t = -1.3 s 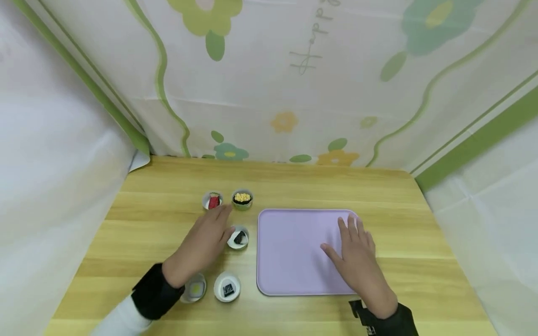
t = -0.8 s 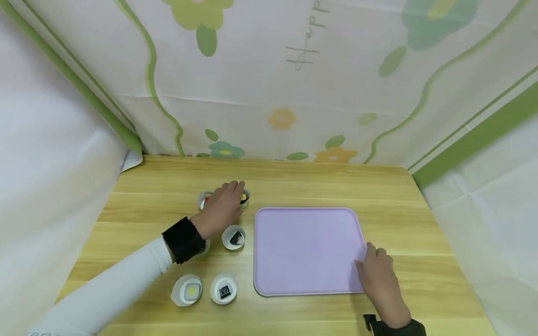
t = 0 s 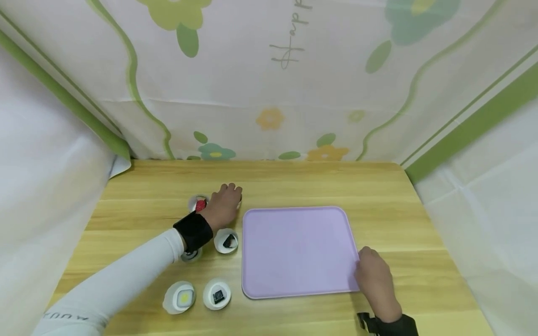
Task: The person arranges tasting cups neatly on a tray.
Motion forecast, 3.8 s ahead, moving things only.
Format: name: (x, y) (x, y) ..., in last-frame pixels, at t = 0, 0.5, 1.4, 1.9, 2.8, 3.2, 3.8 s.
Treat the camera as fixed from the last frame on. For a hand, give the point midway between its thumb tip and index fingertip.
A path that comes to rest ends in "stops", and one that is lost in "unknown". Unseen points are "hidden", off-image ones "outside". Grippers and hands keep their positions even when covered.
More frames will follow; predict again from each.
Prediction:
cup with yellow corn sushi: (235, 200) (243, 199) (270, 225) (269, 225) (263, 225) stops
cup with triangular rice ball: (226, 241) (226, 241) (226, 241) (226, 241) (226, 241) (229, 241) (237, 234)
left hand: (235, 203) (245, 203) (270, 229) (269, 229) (236, 234) (233, 242) (239, 235)

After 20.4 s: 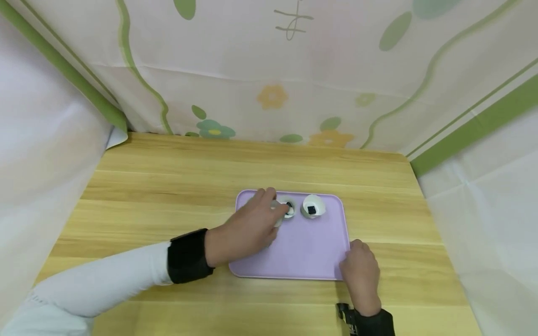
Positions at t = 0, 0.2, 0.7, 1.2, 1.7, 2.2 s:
cup with smiley sushi roll: hidden (290, 225) hidden hidden hidden (286, 242)

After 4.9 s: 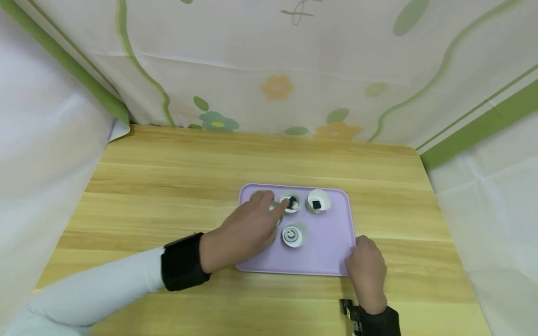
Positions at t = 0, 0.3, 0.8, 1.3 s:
cup with yellow-centered square sushi: (271, 213) (306, 218) hidden hidden
left hand: (281, 216) (315, 227) (333, 243) (334, 242)

